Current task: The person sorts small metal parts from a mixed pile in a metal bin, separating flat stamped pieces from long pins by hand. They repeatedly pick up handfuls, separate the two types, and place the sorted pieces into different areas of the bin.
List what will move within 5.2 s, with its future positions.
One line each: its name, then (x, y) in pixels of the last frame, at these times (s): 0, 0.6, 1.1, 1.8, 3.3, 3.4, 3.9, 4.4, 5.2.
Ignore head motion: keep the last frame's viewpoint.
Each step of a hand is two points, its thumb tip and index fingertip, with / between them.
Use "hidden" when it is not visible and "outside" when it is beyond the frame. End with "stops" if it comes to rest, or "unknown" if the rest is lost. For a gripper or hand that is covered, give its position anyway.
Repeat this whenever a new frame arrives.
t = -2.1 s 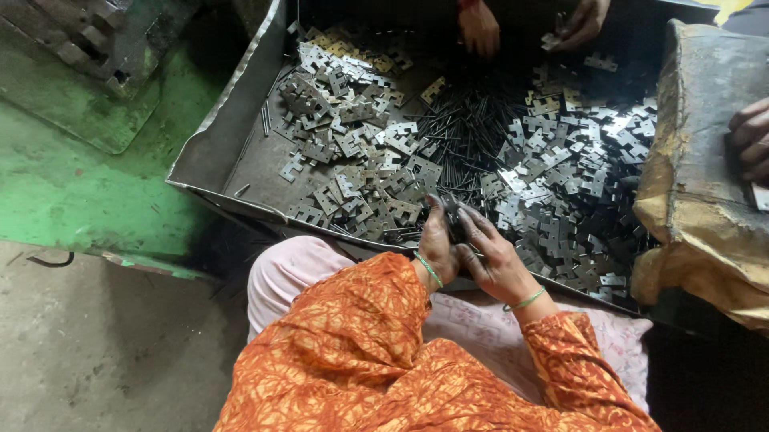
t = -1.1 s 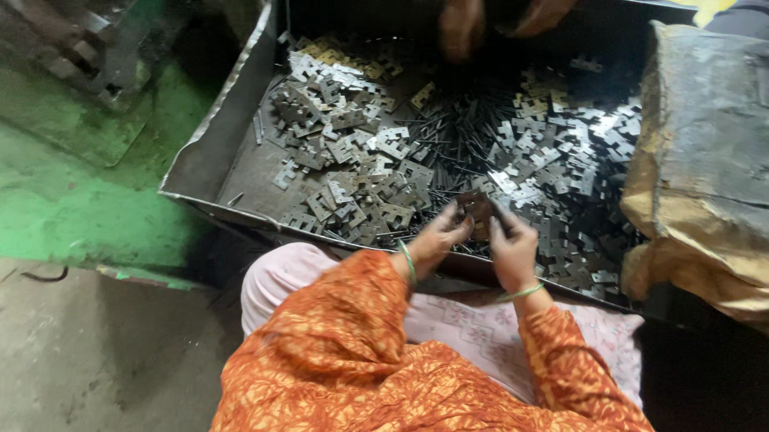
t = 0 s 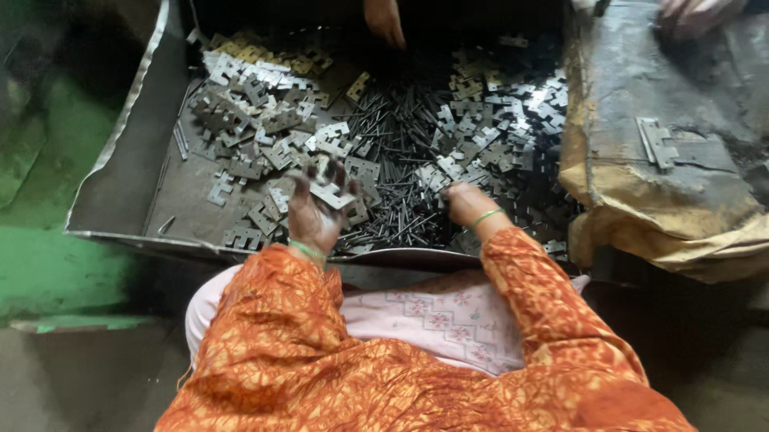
notched metal hinge plate: (330, 192) (362, 206) (385, 217) hidden hidden hidden hidden hidden hidden
notched metal hinge plate: hidden (459, 196) (429, 202) (715, 116) (663, 145) (663, 145) hidden hidden hidden
notched metal hinge plate: hidden hidden hidden hidden (345, 196) (324, 187) hidden hidden hidden
notched metal hinge plate: hidden hidden hidden hidden (471, 199) (457, 200) (408, 224) (681, 109) (671, 141)
left hand: (326, 175)/(343, 170) (397, 220)/(398, 217) (393, 200)/(398, 192) (356, 220)/(347, 182) (365, 197)/(364, 195) (344, 184)/(349, 185) (397, 198)/(410, 199) (357, 219)/(357, 203) (347, 194)/(344, 163)
right hand: (456, 204)/(440, 194) (475, 191)/(475, 188) (432, 210)/(430, 187) (701, 128)/(709, 102) (476, 208)/(477, 194) (469, 210)/(468, 196) (416, 235)/(411, 207) (663, 134)/(672, 105) (459, 206)/(460, 182)

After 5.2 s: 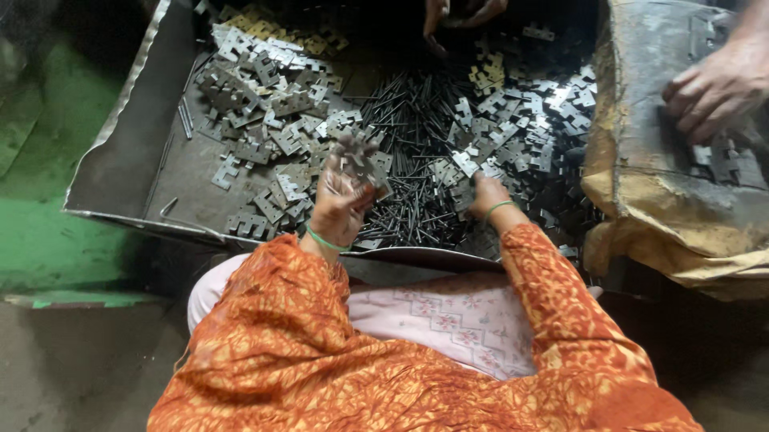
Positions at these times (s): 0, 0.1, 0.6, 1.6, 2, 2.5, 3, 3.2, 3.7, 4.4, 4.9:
notched metal hinge plate: hidden (470, 191) (476, 203) (486, 184) (709, 147) (696, 154) (696, 154) (696, 154) (696, 154) hidden hidden
notched metal hinge plate: hidden hidden hidden hidden hidden (362, 182) (383, 185) (390, 186) hidden hidden hidden
notched metal hinge plate: hidden hidden hidden hidden hidden hidden (504, 214) (496, 205) (420, 213) (717, 123) (690, 143)
left hand: (360, 186)/(359, 153) (357, 180)/(356, 141) (389, 202)/(388, 198) (392, 206)/(382, 195) (374, 218)/(370, 201) (343, 161)/(366, 170) (400, 195)/(398, 193) (403, 190)/(401, 188) (403, 190)/(416, 193) (346, 212)/(331, 193) (380, 185)/(384, 180)
right hand: (470, 202)/(472, 178) (474, 205)/(472, 184) (475, 210)/(479, 191) (496, 195)/(497, 176) (711, 156)/(720, 135) (472, 218)/(465, 208) (499, 211)/(502, 202) (512, 206)/(515, 196) (437, 219)/(435, 195) (692, 152)/(718, 115) (507, 209)/(503, 197)

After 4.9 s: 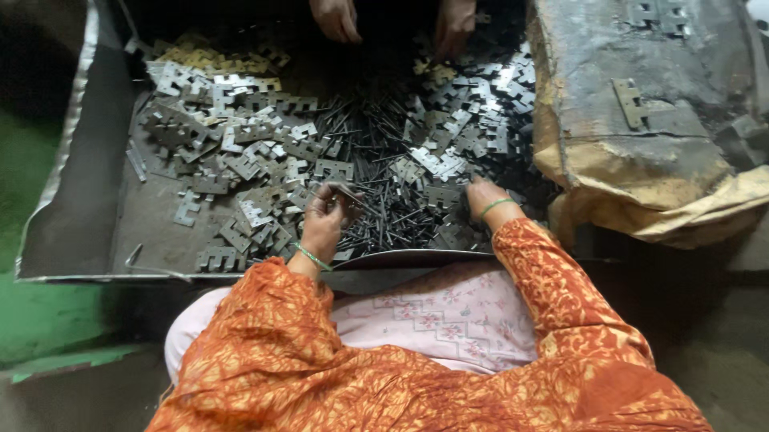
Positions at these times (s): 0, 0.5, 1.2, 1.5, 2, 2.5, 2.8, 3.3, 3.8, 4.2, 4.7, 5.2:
notched metal hinge plate: (344, 192) (356, 201) (372, 212) hidden hidden hidden hidden hidden hidden hidden hidden hidden
notched metal hinge plate: hidden (467, 185) (415, 189) (420, 196) (505, 155) (616, 106) (616, 106) hidden hidden hidden hidden hidden
notched metal hinge plate: hidden hidden hidden hidden hidden (366, 214) (300, 185) (342, 202) (373, 215) (335, 194) hidden hidden
notched metal hinge plate: hidden hidden hidden hidden hidden hidden hidden (451, 206) (444, 203) (464, 192) (381, 218) (666, 86)
left hand: (342, 193)/(345, 187) (391, 208)/(374, 197) (365, 188)/(375, 185) (399, 176)/(388, 171) (346, 199)/(331, 187) (366, 212)/(365, 205) (316, 194)/(310, 166) (372, 248)/(358, 231) (369, 242)/(373, 226) (349, 190)/(349, 189) (361, 191)/(389, 192) (370, 247)/(365, 214)
right hand: (475, 193)/(470, 182) (455, 198)/(458, 187) (414, 202)/(413, 177) (430, 210)/(424, 183) (516, 169)/(521, 144) (528, 159)/(517, 136) (464, 221)/(448, 206) (462, 202)/(456, 190) (456, 192)/(450, 182) (468, 187)/(465, 177) (394, 235)/(382, 208) (660, 86)/(658, 71)

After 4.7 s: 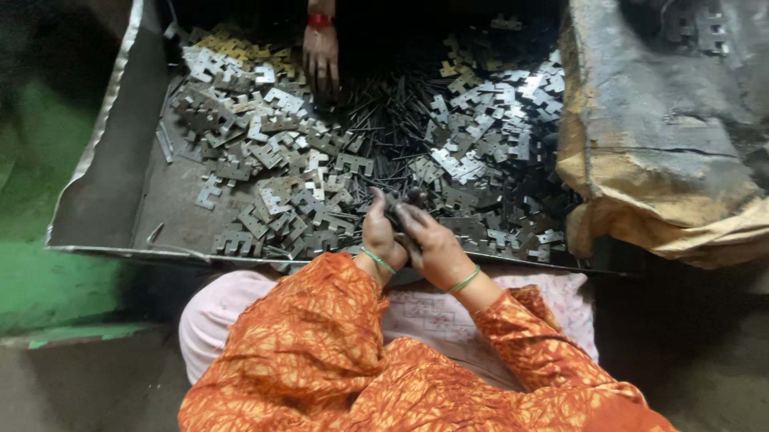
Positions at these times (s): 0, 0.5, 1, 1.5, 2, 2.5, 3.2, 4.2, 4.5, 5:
notched metal hinge plate: (399, 216) (701, 104) (667, 125) (667, 125) (667, 125) (667, 125) hidden hidden hidden hidden
notched metal hinge plate: hidden hidden (384, 211) (382, 203) (380, 195) (357, 209) hidden hidden hidden hidden
notched metal hinge plate: hidden hidden hidden hidden hidden (465, 189) (635, 93) (687, 128) stops
notched metal hinge plate: hidden hidden hidden hidden hidden hidden hidden hidden (388, 211) (356, 210)
left hand: (381, 188)/(408, 191) (384, 244)/(381, 212) (395, 216)/(387, 206) (402, 220)/(399, 214) (386, 196)/(385, 188) (358, 195)/(365, 184) (404, 230)/(397, 206) (377, 212)/(381, 203) (392, 216)/(388, 204) (372, 196)/(376, 189)
right hand: (410, 234)/(401, 206) (695, 104)/(694, 88) (467, 232)/(452, 207) (459, 236)/(446, 231) (466, 216)/(456, 189) (461, 200)/(455, 176) (630, 120)/(643, 93) (472, 245)/(474, 226) (464, 220)/(466, 202) (455, 209)/(450, 187)

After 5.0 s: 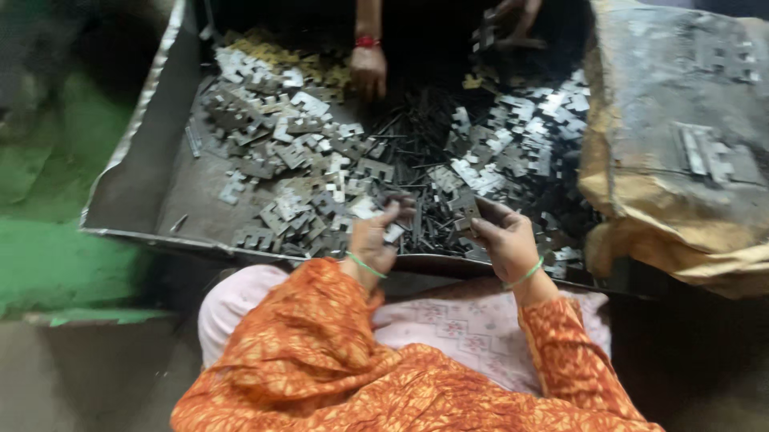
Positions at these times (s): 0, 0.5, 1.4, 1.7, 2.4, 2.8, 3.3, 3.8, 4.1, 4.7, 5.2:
notched metal hinge plate: (466, 210) (462, 201) (732, 158) (732, 158) (732, 158) (732, 158) hidden hidden hidden hidden hidden
notched metal hinge plate: hidden hidden hidden hidden (493, 216) (500, 225) (415, 245) (648, 135) (656, 143) stops
notched metal hinge plate: hidden hidden hidden hidden hidden hidden hidden hidden (362, 219) (374, 191) (381, 202)
notched metal hinge plate: hidden hidden hidden hidden hidden hidden hidden hidden hidden (469, 230) (505, 213)
left hand: (391, 203)/(395, 196) (365, 220)/(355, 220) (346, 163)/(359, 151) (405, 233)/(399, 221) (409, 213)/(405, 212) (364, 192)/(364, 189) (395, 218)/(421, 221) (349, 249)/(342, 234) (371, 223)/(368, 215) (386, 197)/(387, 189) (392, 207)/(389, 202)
right hand: (474, 221)/(469, 198) (485, 214)/(478, 191) (494, 217)/(473, 189) (492, 219)/(480, 196) (496, 217)/(503, 210) (506, 211)/(507, 199) (427, 251)/(417, 220) (634, 161)/(654, 126) (625, 172)/(634, 132) (472, 240)/(470, 227) (512, 206)/(510, 199)

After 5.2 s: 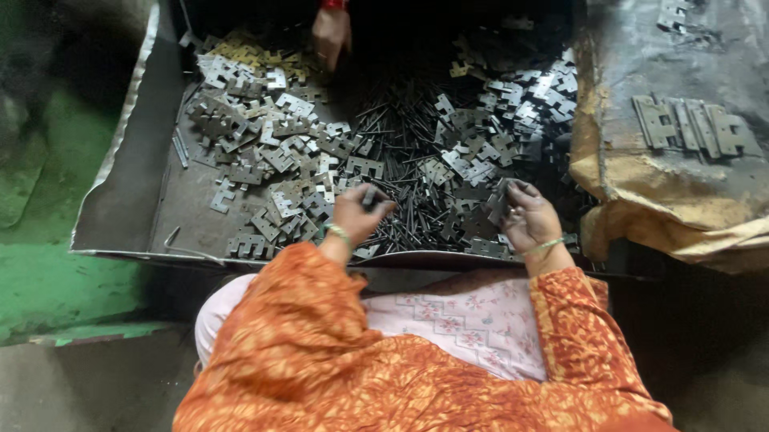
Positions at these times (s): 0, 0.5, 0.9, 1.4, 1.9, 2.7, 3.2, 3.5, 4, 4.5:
notched metal hinge plate: (500, 200) (416, 225) (501, 169) (741, 132) (733, 134) (733, 134) hidden hidden hidden hidden
notched metal hinge plate: hidden hidden hidden hidden (368, 202) hidden hidden hidden (354, 211) hidden
notched metal hinge plate: hidden hidden hidden hidden hidden (478, 219) (468, 197) (475, 209) (472, 200) (446, 208)
left hand: (385, 203)/(381, 197) (399, 201)/(419, 204) (338, 218)/(328, 201) (336, 235)/(333, 207) (361, 196)/(357, 193) (397, 222)/(399, 216) (395, 228)/(404, 228) (390, 226)/(398, 219) (353, 187)/(360, 183) (373, 223)/(358, 215)
right hand: (507, 193)/(504, 186) (430, 235)/(427, 200) (516, 184)/(520, 160) (737, 132)/(737, 120) (457, 235)/(449, 208) (469, 227)/(473, 218) (478, 208)/(474, 194) (475, 212)/(471, 202) (472, 197)/(471, 178) (453, 214)/(447, 188)

